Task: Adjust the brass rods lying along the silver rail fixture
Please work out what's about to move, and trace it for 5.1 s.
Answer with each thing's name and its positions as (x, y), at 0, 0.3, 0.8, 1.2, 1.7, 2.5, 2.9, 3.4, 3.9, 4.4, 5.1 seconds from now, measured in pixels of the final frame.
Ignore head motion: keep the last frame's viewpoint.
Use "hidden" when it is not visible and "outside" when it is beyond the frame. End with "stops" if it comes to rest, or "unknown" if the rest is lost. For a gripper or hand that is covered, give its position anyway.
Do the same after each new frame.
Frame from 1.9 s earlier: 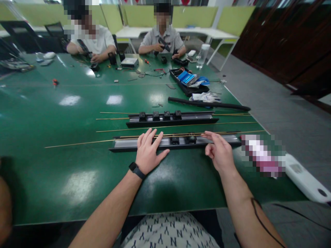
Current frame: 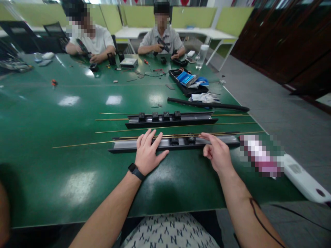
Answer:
long thin brass rod: (140, 139) (143, 138) (144, 138) stops

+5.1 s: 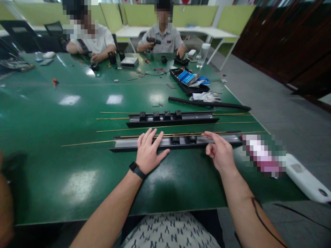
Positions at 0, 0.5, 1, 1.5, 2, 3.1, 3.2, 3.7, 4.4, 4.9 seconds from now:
long thin brass rod: (147, 138) (147, 137) (145, 138) (148, 137) (146, 137) (147, 137) (147, 137) (150, 137) (153, 137) (155, 136)

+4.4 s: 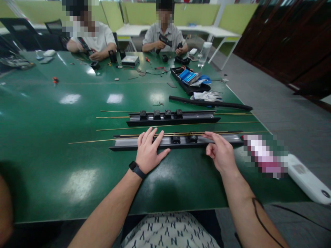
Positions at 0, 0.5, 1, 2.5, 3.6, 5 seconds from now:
long thin brass rod: (154, 136) (155, 135) (156, 135) (159, 136) (161, 135) (164, 136)

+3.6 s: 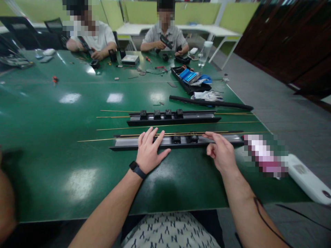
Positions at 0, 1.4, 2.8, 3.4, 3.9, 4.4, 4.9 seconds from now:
long thin brass rod: (162, 135) (164, 136) (161, 135) (158, 136) (156, 136) (153, 137) (150, 136)

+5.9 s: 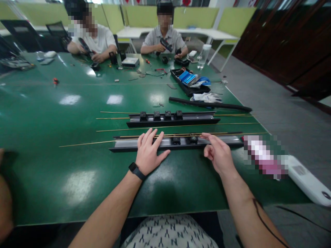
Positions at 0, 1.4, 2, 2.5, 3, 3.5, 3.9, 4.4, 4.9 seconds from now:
long thin brass rod: (146, 138) (140, 139) (140, 138) (138, 139) (138, 139) (138, 138) (137, 139) (135, 139) (134, 139)

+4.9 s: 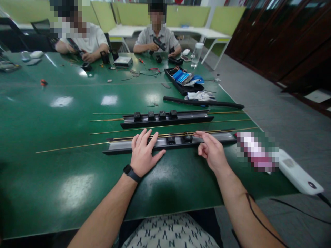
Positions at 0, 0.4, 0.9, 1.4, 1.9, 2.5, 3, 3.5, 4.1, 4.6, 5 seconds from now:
long thin brass rod: (127, 141) (128, 140) (126, 140) (123, 141) (122, 141) (123, 141) (122, 140) (120, 141) (117, 142) stops

